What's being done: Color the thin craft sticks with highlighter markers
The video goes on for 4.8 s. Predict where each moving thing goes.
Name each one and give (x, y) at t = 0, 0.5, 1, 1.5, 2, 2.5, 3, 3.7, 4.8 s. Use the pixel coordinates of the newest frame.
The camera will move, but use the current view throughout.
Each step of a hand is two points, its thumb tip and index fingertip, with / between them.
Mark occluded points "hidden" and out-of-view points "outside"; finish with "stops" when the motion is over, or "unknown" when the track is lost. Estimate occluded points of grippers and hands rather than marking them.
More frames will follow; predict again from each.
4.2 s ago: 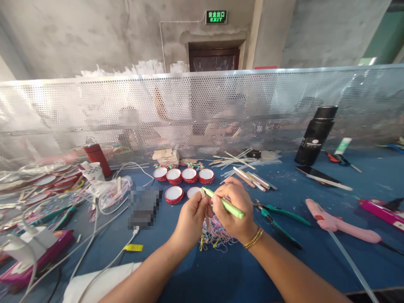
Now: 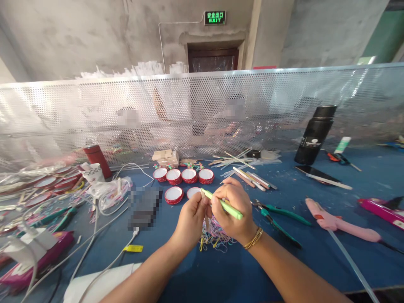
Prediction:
right hand: (216, 196)/(215, 201) (216, 196)/(215, 202) (216, 193)/(211, 189) (213, 194)/(214, 200) (213, 195)/(214, 201) (217, 191)/(218, 197) (215, 193)/(216, 199) stops

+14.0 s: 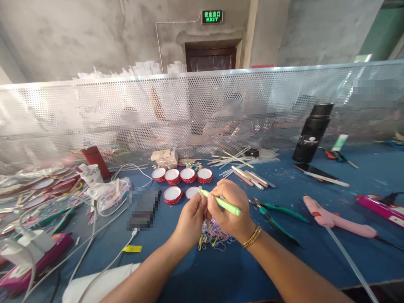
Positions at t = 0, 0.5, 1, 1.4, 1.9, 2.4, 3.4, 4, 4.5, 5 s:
light green highlighter marker: (220, 202) (227, 195) (226, 197) (221, 198) stops
right hand: (212, 194)/(213, 201) (216, 188)/(211, 187) (216, 189)/(213, 191) (210, 193)/(212, 199) stops

